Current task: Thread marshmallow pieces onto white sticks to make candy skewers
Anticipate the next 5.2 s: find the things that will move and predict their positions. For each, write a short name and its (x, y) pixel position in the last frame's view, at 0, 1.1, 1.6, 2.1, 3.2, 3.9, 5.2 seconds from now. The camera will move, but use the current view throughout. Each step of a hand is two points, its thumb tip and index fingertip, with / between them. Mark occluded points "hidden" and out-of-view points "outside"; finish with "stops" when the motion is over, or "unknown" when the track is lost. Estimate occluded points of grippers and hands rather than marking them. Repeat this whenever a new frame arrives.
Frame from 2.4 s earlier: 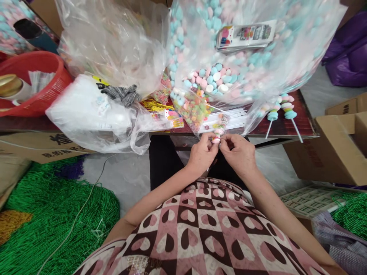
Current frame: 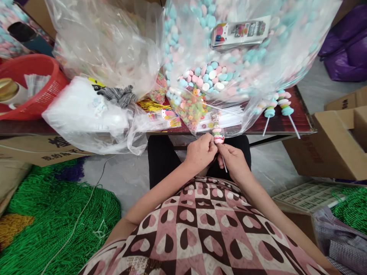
marshmallow candy skewer: (218, 139) (220, 136) (218, 136) (220, 134) (204, 127) (204, 128) (198, 138)
printed clear candy wrapper: (217, 128) (217, 127) (216, 127) (216, 126) (193, 118) (194, 119) (188, 131)
left hand: (210, 143)/(213, 145) (215, 144)/(214, 144) (215, 142)/(213, 145) (217, 140)/(215, 144) (197, 117)/(196, 114) (196, 120)/(197, 115) (197, 128)/(197, 124)
right hand: (217, 142)/(218, 156) (219, 148)/(215, 152) (220, 150)/(214, 149) unknown

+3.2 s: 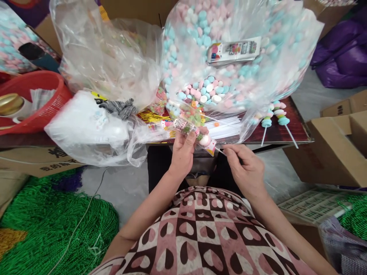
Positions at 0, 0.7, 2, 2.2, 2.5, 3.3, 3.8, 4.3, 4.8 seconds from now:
marshmallow candy skewer: (203, 140) (204, 141) (197, 150) (195, 150) (196, 149) (193, 147) (194, 147) (192, 145) (199, 138)
printed clear candy wrapper: (192, 131) (193, 132) (188, 144) (186, 142) (186, 142) (184, 141) (186, 142) (185, 139) (192, 129)
left hand: (196, 131)/(195, 127) (195, 134)/(196, 128) (196, 141)/(197, 137) (194, 141)/(194, 136) (192, 140)/(193, 133) (189, 139)/(190, 133) (191, 140)/(192, 134) (190, 131)/(190, 123) (205, 142)/(210, 144)
right hand: (228, 150)/(221, 147) (213, 151)/(212, 158) (201, 156)/(199, 159) (200, 157)/(201, 162) (203, 156)/(201, 159) (206, 155)/(201, 158) (207, 152)/(210, 160) (216, 155)/(212, 151) (211, 156)/(206, 159)

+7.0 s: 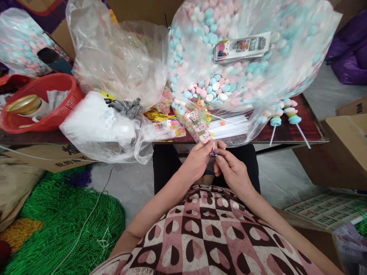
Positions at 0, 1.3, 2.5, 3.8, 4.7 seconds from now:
marshmallow candy skewer: (205, 136) (229, 146) (141, 132) (146, 130) (144, 131)
printed clear candy wrapper: (199, 128) (236, 141) (137, 126) (143, 124) (142, 126)
left hand: (217, 141)/(221, 144) (230, 160)/(222, 167) (147, 134)/(153, 141) (152, 134)/(159, 140) (151, 135)/(158, 141)
right hand: (218, 156)/(212, 151) (219, 146)/(218, 146) (171, 118)/(173, 119) (177, 116)/(175, 120) (174, 119)/(174, 120)

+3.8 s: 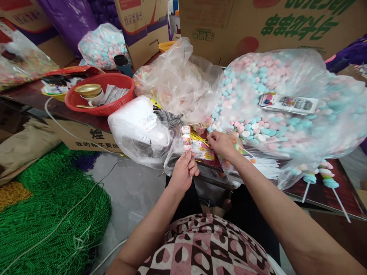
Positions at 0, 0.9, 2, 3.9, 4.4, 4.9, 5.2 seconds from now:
marshmallow candy skewer: (187, 144) (185, 144) (186, 146) (211, 149) (216, 155) (235, 167) (228, 159)
printed clear candy wrapper: (186, 137) (185, 139) (185, 140) (213, 144) (220, 148) (241, 159) (230, 152)
gold twist tie: (202, 140) (199, 138) (203, 141) (212, 159) (217, 163) (229, 176) (225, 168)
right hand: (211, 138)/(207, 141) (207, 139)/(205, 140) (210, 139)/(207, 142) (214, 162)/(211, 163) (217, 162)/(218, 167) (232, 178)/(223, 169) (226, 166)/(226, 172)

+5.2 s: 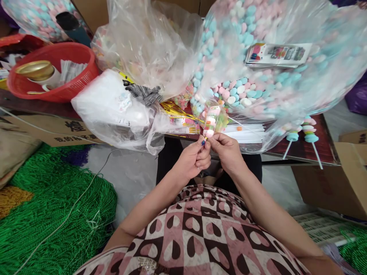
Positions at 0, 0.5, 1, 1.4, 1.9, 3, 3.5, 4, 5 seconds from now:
marshmallow candy skewer: (209, 130) (209, 125) (201, 146) (195, 120) (211, 155) (297, 223) hidden hidden hidden
printed clear candy wrapper: (210, 121) (211, 117) (199, 149) (192, 115) (211, 164) (296, 233) hidden hidden hidden
gold twist tie: (206, 139) (207, 136) (213, 134) (208, 141) (210, 140) hidden hidden hidden hidden
left hand: (207, 134)/(208, 149) (209, 138)/(209, 144) (184, 126)/(210, 133) (173, 108)/(198, 130) (211, 143)/(211, 134) (203, 126)/(204, 127) (185, 118)/(178, 113) (179, 113)/(179, 117) (182, 117)/(179, 119)
right hand: (207, 138)/(209, 143) (211, 138)/(209, 143) (221, 129)/(217, 134) (217, 137)/(213, 144) (218, 140)/(215, 144) (287, 203)/(277, 203) unknown

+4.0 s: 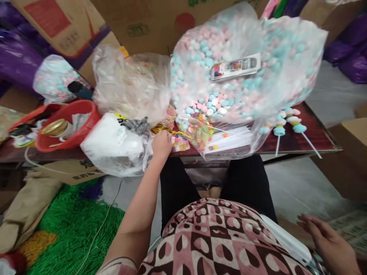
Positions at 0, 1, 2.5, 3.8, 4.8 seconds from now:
printed clear candy wrapper: hidden hidden (219, 162) (226, 155) (222, 149)
marshmallow candy skewer: (298, 126) (298, 126) (298, 126) (298, 126) (317, 126)
left hand: (170, 134)/(170, 137) (172, 137)/(171, 139) (213, 157)/(209, 165) (220, 147)/(217, 156) (211, 143)/(209, 150)

